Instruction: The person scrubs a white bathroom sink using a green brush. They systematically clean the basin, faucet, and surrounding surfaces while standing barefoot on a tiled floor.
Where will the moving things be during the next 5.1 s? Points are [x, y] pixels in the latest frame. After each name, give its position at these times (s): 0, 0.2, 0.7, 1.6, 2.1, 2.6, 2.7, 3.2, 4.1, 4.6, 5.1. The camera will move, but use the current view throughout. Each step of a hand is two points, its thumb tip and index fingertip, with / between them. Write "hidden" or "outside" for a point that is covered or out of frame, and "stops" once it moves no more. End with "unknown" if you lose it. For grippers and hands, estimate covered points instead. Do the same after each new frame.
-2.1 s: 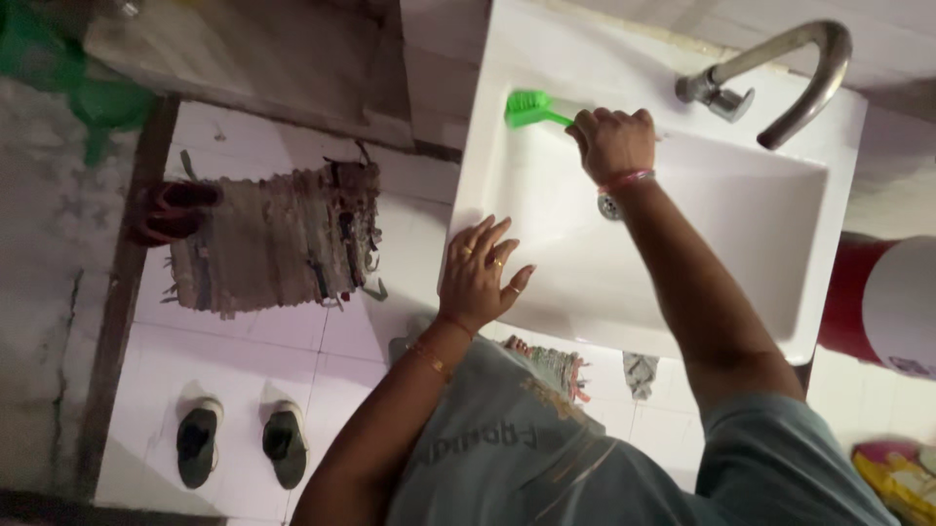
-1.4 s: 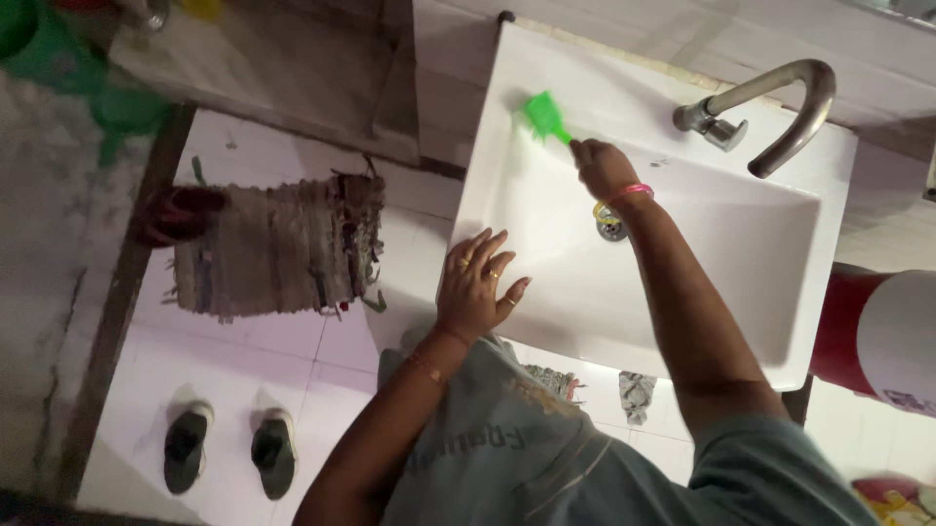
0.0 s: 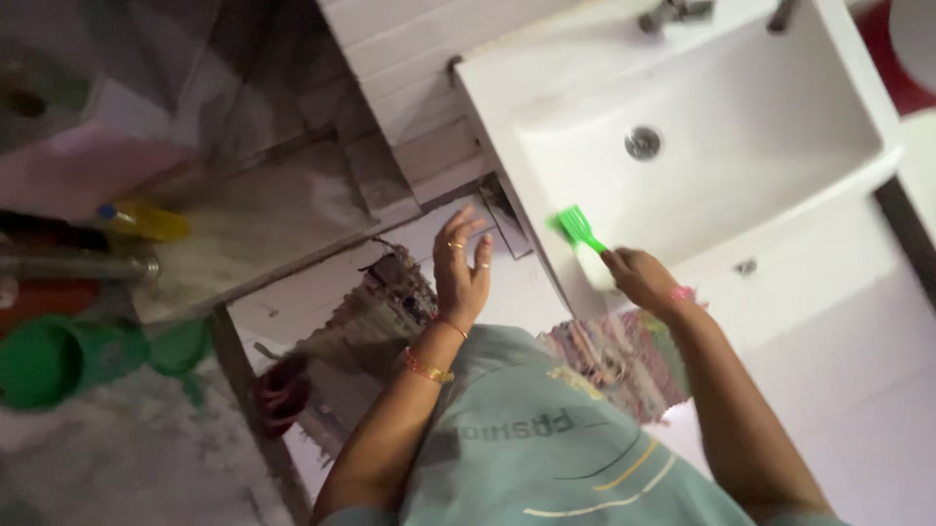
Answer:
green scrub brush: [594, 243] [625, 293] [635, 319] [648, 247] [664, 279] [673, 346] [639, 367] [603, 269] [646, 154] [657, 163] [756, 197]
left hand: [487, 237]/[478, 221] [504, 220]/[496, 204] [503, 196]/[499, 176] [500, 204]/[496, 188] [506, 198]/[503, 187] [504, 193]/[498, 185] [503, 194]/[497, 186] [500, 195]/[495, 187] [502, 190]/[500, 181] stops
right hand: [604, 250]/[606, 264] [637, 304]/[639, 317] [630, 337]/[625, 349] [641, 265]/[638, 274] [692, 275]/[693, 288] [693, 354]/[678, 363] [673, 365]/[661, 371] [624, 281]/[615, 282] [671, 160]/[670, 159] [681, 169]/[675, 161] [737, 216]/[737, 235]

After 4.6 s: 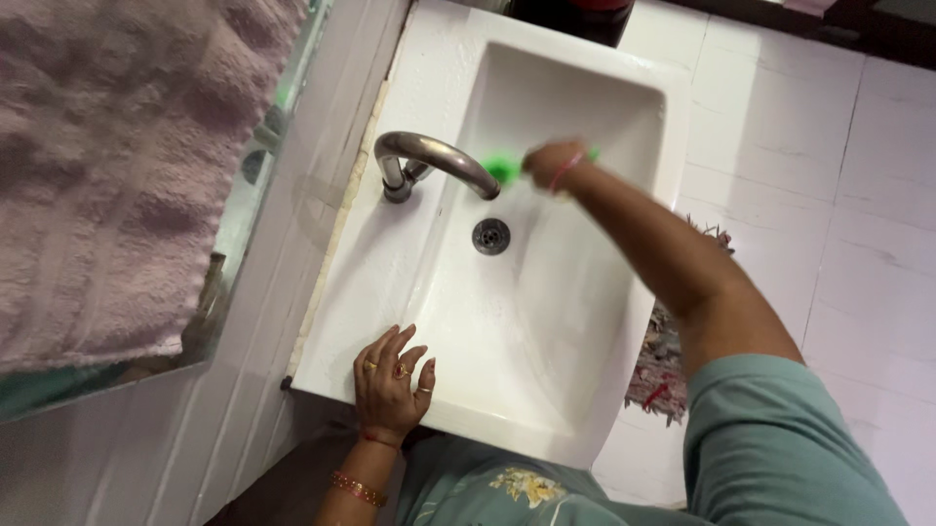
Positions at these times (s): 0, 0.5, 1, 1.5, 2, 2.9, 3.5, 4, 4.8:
green scrub brush: [519, 167] [619, 124] [588, 278] [598, 423] [548, 434] [550, 385] [460, 333] [485, 304] [611, 426]
left hand: [430, 358]/[422, 351] [429, 360]/[422, 351] [430, 370]/[420, 363] [427, 384]/[420, 376] [419, 391]/[416, 371] [415, 386]/[408, 365] [423, 382]/[412, 361] [425, 368]/[413, 351] [427, 357]/[414, 341]
right hand: [542, 157]/[532, 150] [620, 153]/[634, 163] [608, 268]/[620, 268] [592, 418]/[608, 427] [549, 437]/[565, 467] [554, 397]/[555, 388] [496, 328]/[490, 320] [518, 302]/[514, 297] [629, 435]/[633, 431]

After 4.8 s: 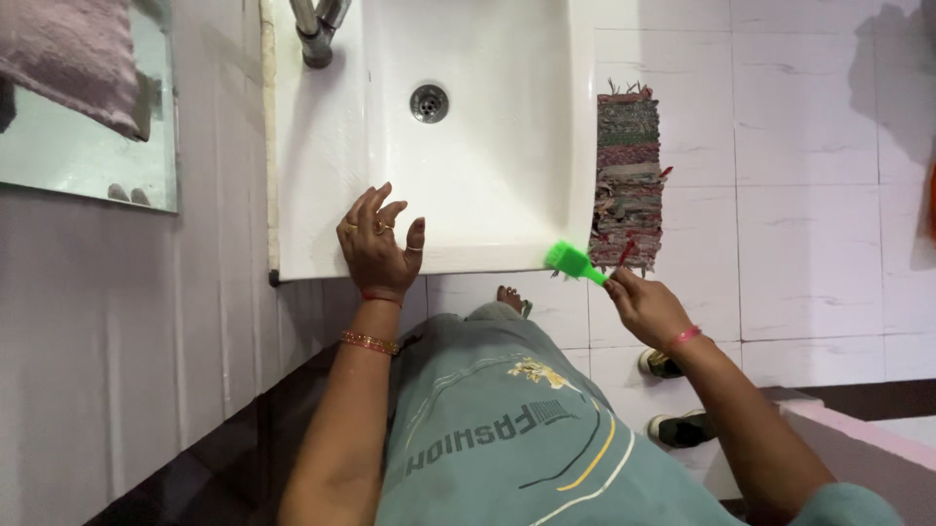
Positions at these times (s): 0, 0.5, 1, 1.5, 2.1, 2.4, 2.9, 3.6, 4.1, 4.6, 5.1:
green scrub brush: [594, 273] [599, 226] [608, 181] [565, 229] [559, 182] [564, 109] [586, 145] [577, 101] [566, 104] outside outside
left hand: [422, 219]/[404, 211] [425, 212]/[406, 202] [426, 174]/[407, 165] [410, 155]/[398, 150] [476, 228]/[460, 217] [479, 261]/[462, 252] [507, 236]/[491, 225] [578, 193]/[529, 171] [585, 183]/[531, 162] [592, 166]/[538, 148] [599, 124]/[541, 116]
right hand: [611, 276]/[613, 275] [614, 234]/[612, 231] [609, 211]/[602, 211] [587, 231]/[584, 238] [573, 205]/[574, 208] [578, 137]/[575, 144] [610, 126]/[604, 126] [602, 69]/[601, 74] [601, 79]/[592, 75] outside outside

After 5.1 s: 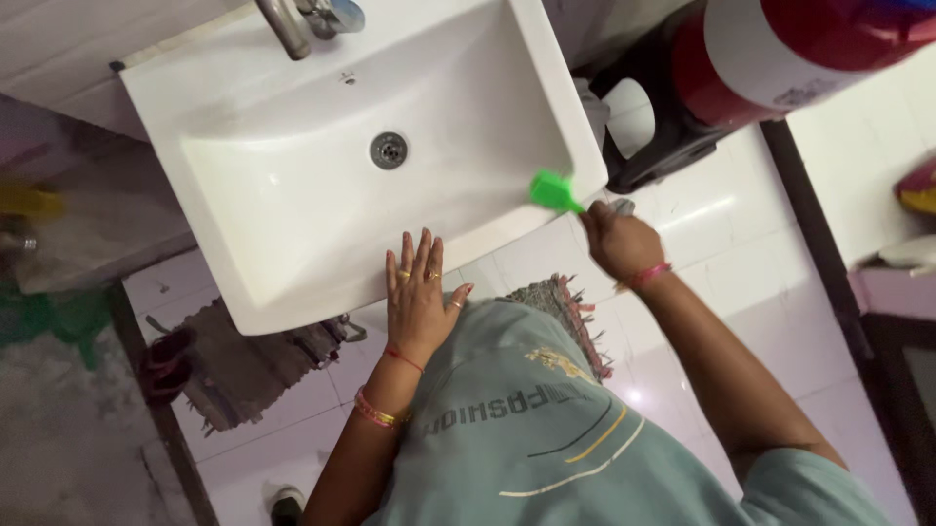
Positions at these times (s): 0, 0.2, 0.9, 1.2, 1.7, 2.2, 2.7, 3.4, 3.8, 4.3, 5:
green scrub brush: [575, 206] [615, 145] outside outside outside [453, 11] [451, 48] [387, 10] [260, 67] [284, 61] [307, 85]
left hand: [468, 284]/[436, 236] [471, 266]/[437, 219] [476, 197]/[439, 177] [480, 191]/[442, 179] [475, 187]/[437, 177] [469, 190]/[431, 180] [384, 230]/[343, 211] [323, 251]/[292, 230] stops
right hand: [600, 207]/[604, 206] [620, 162]/[628, 168] outside outside outside [467, 10]/[477, 18] [456, 55]/[467, 74] [392, 35]/[387, 37] [286, 66]/[288, 65] [305, 70]/[309, 71] [339, 91]/[338, 92]

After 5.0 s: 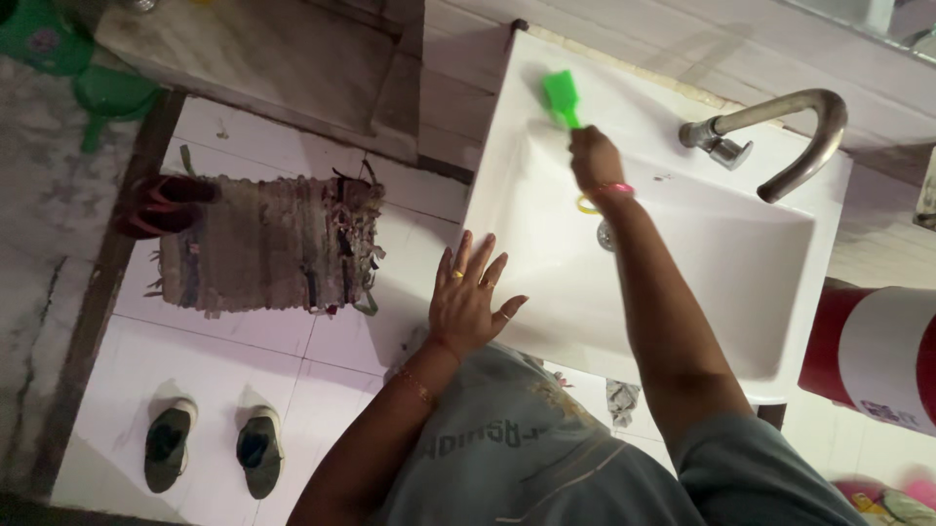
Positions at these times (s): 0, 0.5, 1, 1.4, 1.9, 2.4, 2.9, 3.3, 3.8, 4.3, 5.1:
green scrub brush: [570, 118] [561, 166] [600, 158] [743, 213] [667, 183] [565, 197] [658, 223] [533, 262] [529, 247] [554, 287] [599, 294]
left hand: [525, 298]/[503, 256] [524, 294]/[503, 252] [525, 294]/[504, 253] [529, 296]/[506, 252] [527, 295]/[503, 254] [528, 294]/[506, 253] [526, 296]/[503, 251] [524, 302]/[500, 242] [520, 301]/[497, 241] [519, 298]/[497, 241] [520, 289]/[497, 232]
right hand: [592, 146]/[587, 144] [588, 185]/[589, 191] [619, 172]/[624, 176] [744, 219]/[751, 225] [680, 192]/[689, 197] [566, 209]/[563, 215] [637, 224]/[635, 225] [541, 264]/[539, 276] [549, 254]/[531, 250] [578, 273]/[570, 276] [623, 288]/[618, 285]

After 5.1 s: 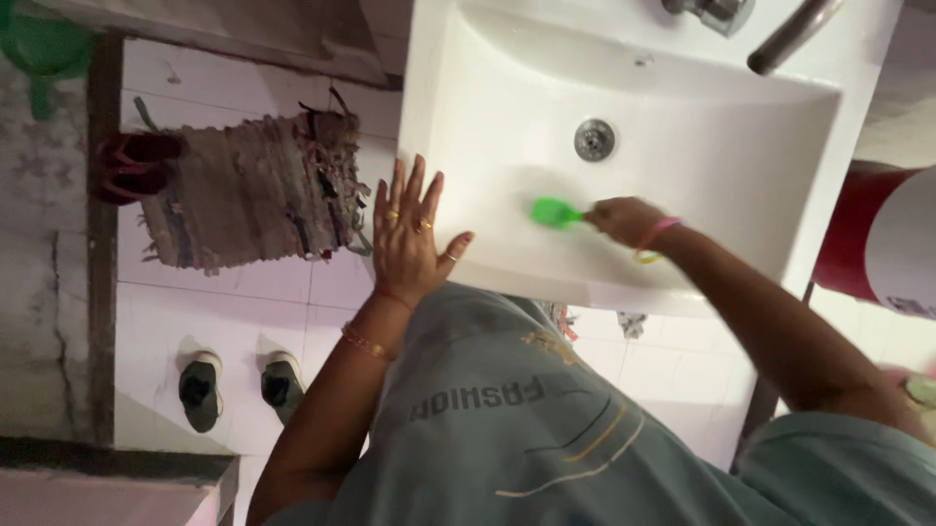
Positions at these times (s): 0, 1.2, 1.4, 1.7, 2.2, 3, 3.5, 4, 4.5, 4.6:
green scrub brush: [579, 216] [686, 234] [756, 137] [675, 214] [703, 165] [518, 99] [676, 116] [748, 97] [543, 52] [539, 52]
left hand: [471, 231]/[436, 171] [569, 240]/[541, 199] [570, 243]/[542, 202] [569, 242]/[542, 201] [566, 242]/[541, 203] [566, 246]/[543, 208] [572, 246]/[548, 209] [574, 251]/[553, 212] stops
right hand: [603, 206]/[599, 204] [713, 219]/[721, 223] [747, 148]/[760, 160] [683, 208]/[687, 211] [704, 182]/[697, 177] [545, 116]/[544, 119] [674, 124]/[678, 128] [748, 102]/[770, 116] [556, 63]/[577, 69] [552, 62]/[572, 65]

